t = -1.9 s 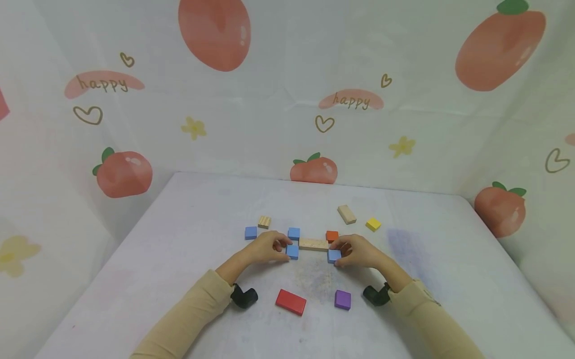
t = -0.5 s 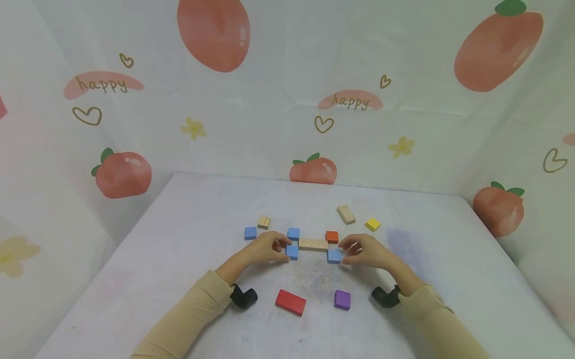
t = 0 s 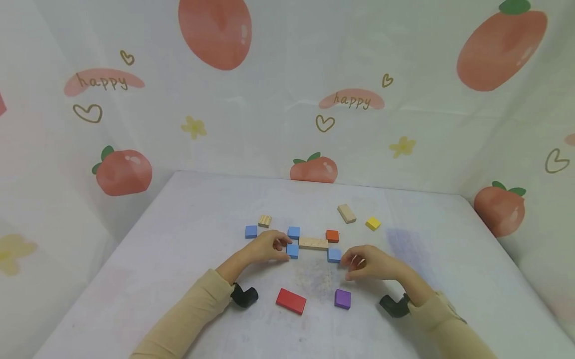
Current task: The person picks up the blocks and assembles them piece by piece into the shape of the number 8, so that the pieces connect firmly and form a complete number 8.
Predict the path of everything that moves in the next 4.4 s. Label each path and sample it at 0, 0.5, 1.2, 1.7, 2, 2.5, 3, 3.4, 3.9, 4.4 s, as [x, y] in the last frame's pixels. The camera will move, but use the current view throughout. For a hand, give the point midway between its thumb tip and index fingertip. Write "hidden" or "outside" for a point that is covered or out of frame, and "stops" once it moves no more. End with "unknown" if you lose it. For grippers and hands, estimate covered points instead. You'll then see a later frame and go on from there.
purple square block: [343, 298] [343, 298] [343, 298] [341, 296] [339, 291] [338, 279] [336, 272] [335, 270] stops
right hand: [343, 274] [344, 295] [345, 302] [343, 301] [342, 296] [341, 284] [338, 277] stops

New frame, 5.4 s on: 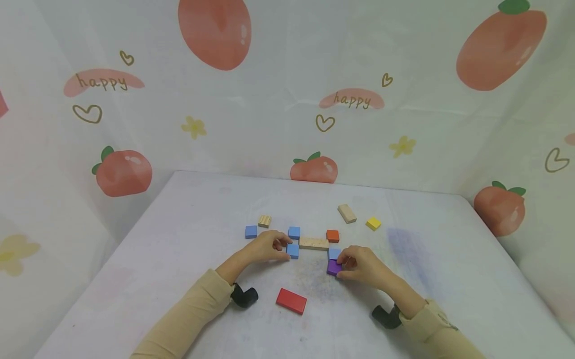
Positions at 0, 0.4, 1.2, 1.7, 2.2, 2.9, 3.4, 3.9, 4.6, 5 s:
blue square block: [251, 231] [251, 231] [251, 231] [251, 232] [251, 232] [251, 232] [258, 236] [269, 243] [284, 260] [289, 265]
left hand: [288, 254] [285, 249] [249, 225] [244, 232] [243, 233] [243, 234] [250, 238] [262, 246] [278, 263] [282, 268]

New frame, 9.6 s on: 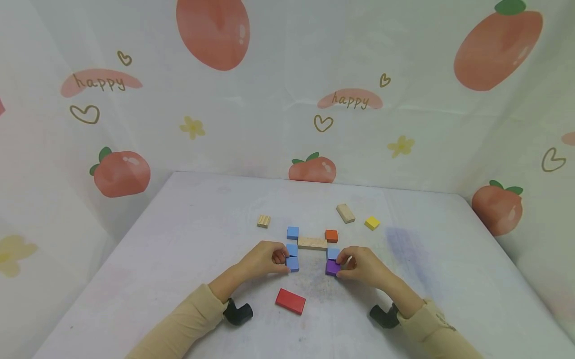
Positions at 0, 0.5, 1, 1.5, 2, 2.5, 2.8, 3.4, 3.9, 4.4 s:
right hand: [336, 273] [336, 273] [336, 273] [335, 273] [335, 273] [335, 270] [327, 276] [301, 301] [292, 309] [293, 309]

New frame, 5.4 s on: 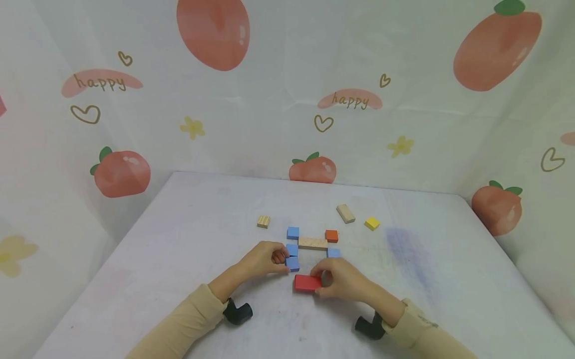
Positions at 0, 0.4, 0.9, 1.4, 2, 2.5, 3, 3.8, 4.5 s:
right hand: [311, 288] [314, 283] [316, 282] [314, 281] [314, 280] [314, 280] [314, 281] [333, 271] [332, 271]

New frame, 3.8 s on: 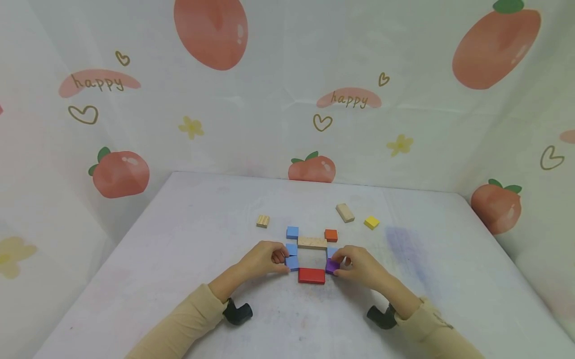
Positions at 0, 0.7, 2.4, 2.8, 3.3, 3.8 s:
right hand: [332, 271] [331, 271] [331, 271] [332, 267] [345, 248] [370, 227]

